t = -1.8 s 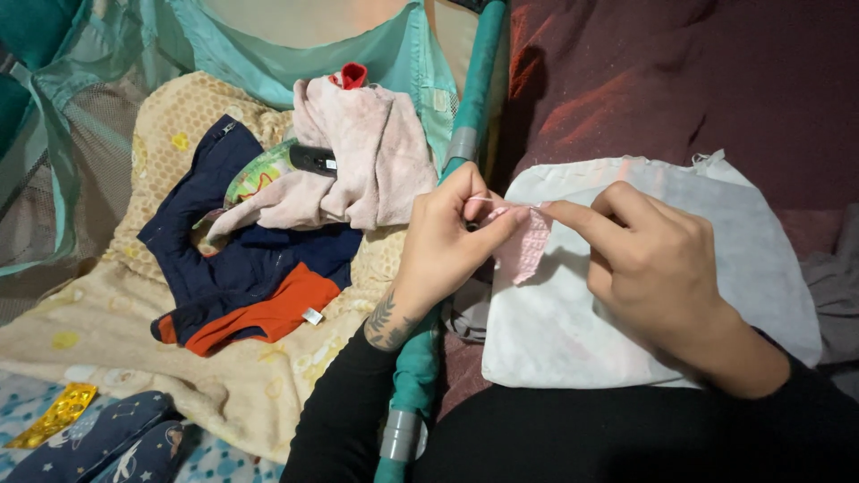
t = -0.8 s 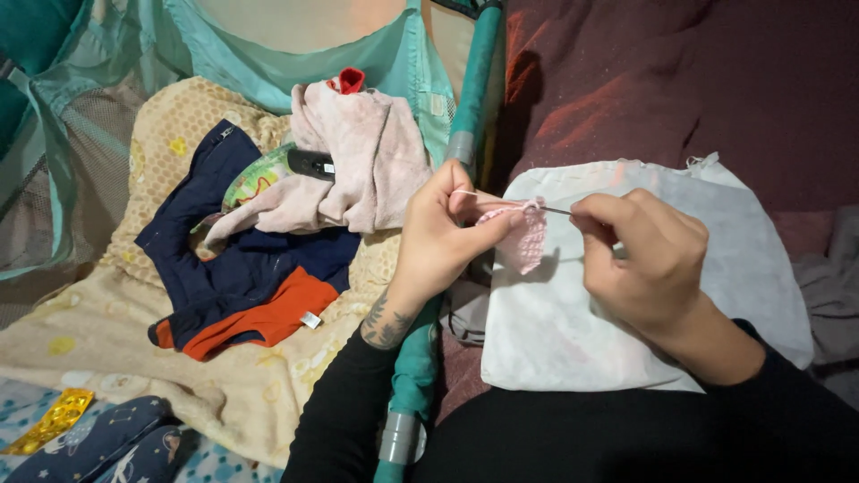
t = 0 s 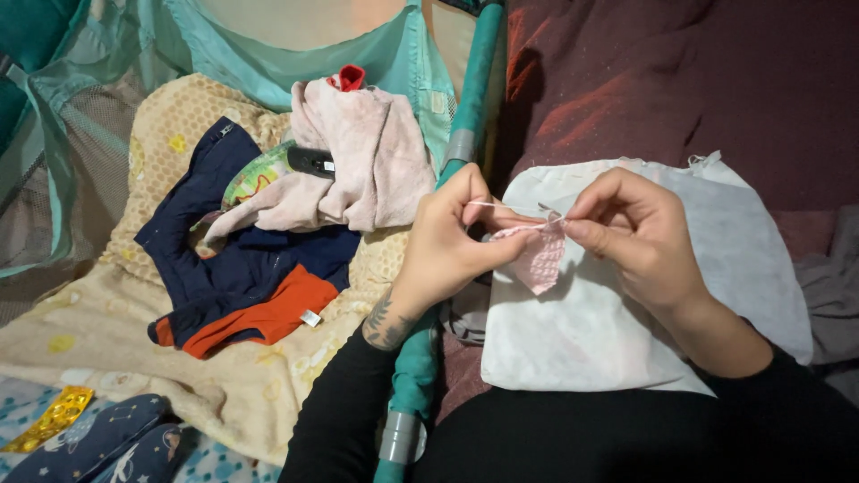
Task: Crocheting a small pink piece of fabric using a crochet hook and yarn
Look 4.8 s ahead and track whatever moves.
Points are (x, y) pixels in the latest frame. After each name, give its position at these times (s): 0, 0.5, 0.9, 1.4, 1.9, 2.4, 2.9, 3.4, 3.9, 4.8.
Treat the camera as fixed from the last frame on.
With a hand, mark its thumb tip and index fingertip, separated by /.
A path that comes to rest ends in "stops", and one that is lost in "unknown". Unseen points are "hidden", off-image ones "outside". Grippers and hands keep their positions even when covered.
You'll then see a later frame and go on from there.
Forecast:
small pink crochet piece with yarn: (537, 254) (530, 267) (528, 256) (524, 249) (528, 244) (530, 246) (530, 245) (533, 240) (532, 235) (532, 271)
thin metal crochet hook: (556, 215) (576, 220) (567, 226) (557, 226) (563, 218) (565, 221) (560, 223) (547, 217) (563, 234) (568, 224)
left hand: (538, 233)/(470, 218) (528, 242)/(468, 213) (527, 230)/(465, 213) (527, 231)/(471, 217) (527, 226)/(466, 210) (528, 228)/(466, 207) (530, 230)/(470, 213) (534, 228)/(471, 211) (523, 230)/(469, 218) (536, 255)/(475, 216)
right hand: (565, 224)/(577, 219) (599, 209)/(602, 223) (582, 221)/(589, 230) (608, 228)/(580, 237) (594, 220)/(580, 226) (602, 224)/(586, 233) (593, 223)/(576, 232) (548, 216)/(556, 221) (574, 232)/(582, 241) (587, 212)/(592, 228)

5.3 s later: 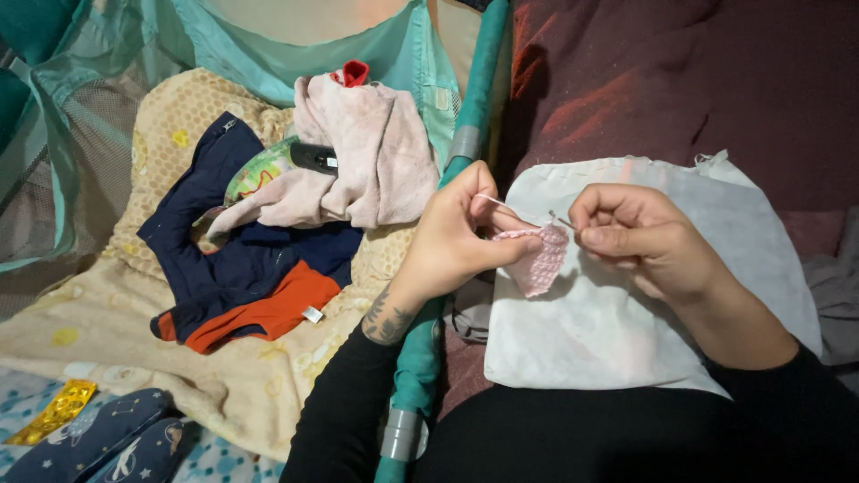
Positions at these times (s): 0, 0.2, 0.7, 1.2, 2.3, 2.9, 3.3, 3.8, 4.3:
small pink crochet piece with yarn: (538, 260) (537, 261) (535, 259) (530, 248) (526, 232) (534, 247) (531, 253) (508, 247) (505, 245)
left hand: (538, 244)/(476, 211) (538, 244)/(477, 213) (538, 239)/(481, 201) (535, 229)/(476, 205) (537, 220)/(479, 211) (526, 233)/(481, 224) (529, 226)/(475, 202) (524, 219)/(461, 199) (523, 216)/(462, 197)
right hand: (582, 240)/(582, 238) (578, 233)/(579, 233) (583, 225)/(573, 224) (592, 219)/(567, 218) (576, 206)/(577, 218) (554, 222)/(559, 213) (587, 206)/(591, 214) (574, 230)/(581, 221) (575, 220)/(580, 224)

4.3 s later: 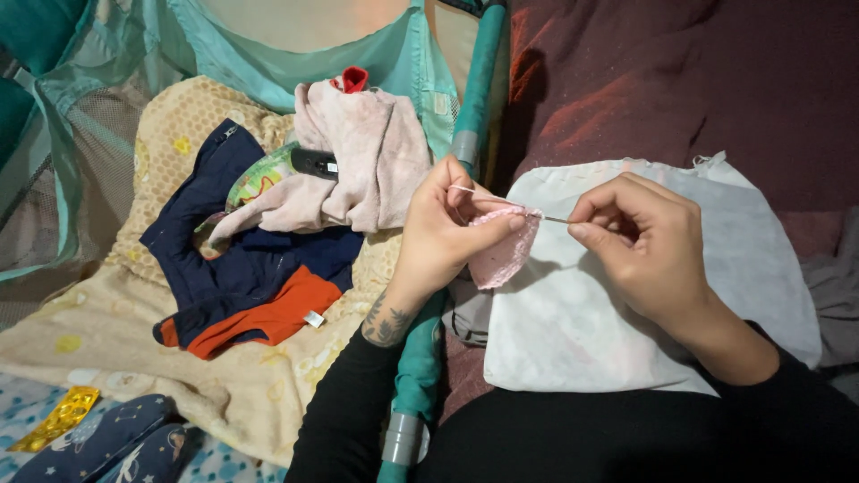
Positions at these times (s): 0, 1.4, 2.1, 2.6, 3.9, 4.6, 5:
small pink crochet piece with yarn: (503, 250) (511, 250) (528, 260) (500, 259) (504, 253) (503, 227) (510, 257)
thin metal crochet hook: (558, 220) (565, 232) (558, 219) (573, 228) (557, 216) (539, 211) (537, 218)
left hand: (521, 220)/(460, 202) (528, 224)/(468, 204) (534, 237)/(479, 215) (521, 229)/(464, 207) (527, 219)/(465, 216) (524, 214)/(479, 217) (533, 228)/(475, 206)
right hand: (573, 224)/(578, 227) (575, 237)/(582, 237) (562, 224)/(571, 214) (589, 232)/(597, 228) (575, 221)/(581, 229) (559, 219)/(555, 221) (544, 213)/(553, 213)

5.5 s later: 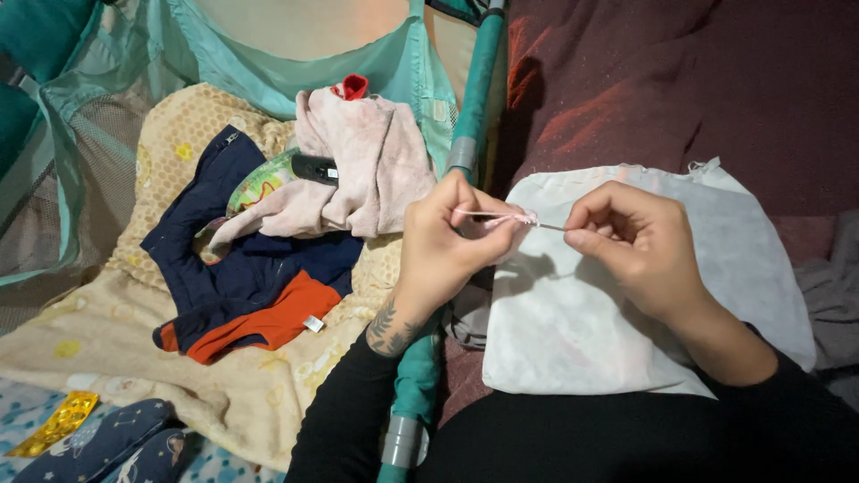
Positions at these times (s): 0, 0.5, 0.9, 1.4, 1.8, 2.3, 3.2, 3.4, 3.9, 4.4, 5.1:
small pink crochet piece with yarn: (505, 239) (517, 258) (513, 266) (500, 261) (500, 262) (496, 261) (497, 239) (504, 265) (498, 255) (500, 254) (508, 246)
thin metal crochet hook: (553, 228) (549, 220) (567, 220) (555, 219) (558, 224) (537, 224) (539, 221) (531, 218) (553, 217) (556, 232) (551, 232)
left hand: (526, 218)/(472, 228) (537, 242)/(485, 245) (527, 242)/(469, 222) (523, 232)/(467, 214) (524, 235)/(468, 216) (523, 230)/(464, 217) (524, 227)/(479, 237) (531, 233)/(462, 230) (519, 221)/(460, 214) (529, 229)/(463, 226) (533, 239)/(474, 225)
right hand: (565, 228)/(569, 223) (555, 229)/(559, 216) (588, 214)/(595, 226) (570, 237)/(560, 218) (575, 234)/(550, 218) (590, 236)/(547, 226) (563, 239)/(531, 216) (540, 235)/(546, 210) (596, 214)/(573, 221) (572, 235)/(575, 237) (557, 239)/(563, 233)

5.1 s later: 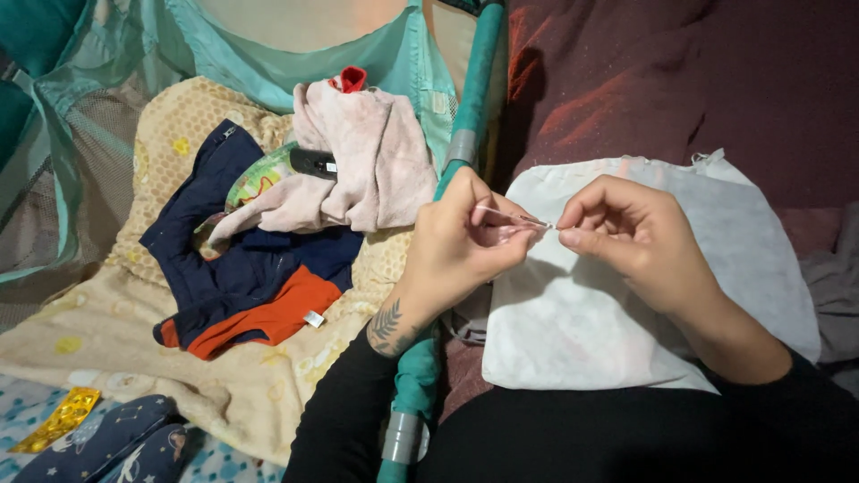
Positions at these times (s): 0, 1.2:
small pink crochet piece with yarn: (509, 241) (501, 278)
thin metal crochet hook: (553, 227) (573, 237)
left hand: (535, 235)/(474, 221) (529, 258)/(477, 219)
right hand: (559, 234)/(565, 229) (588, 237)/(593, 233)

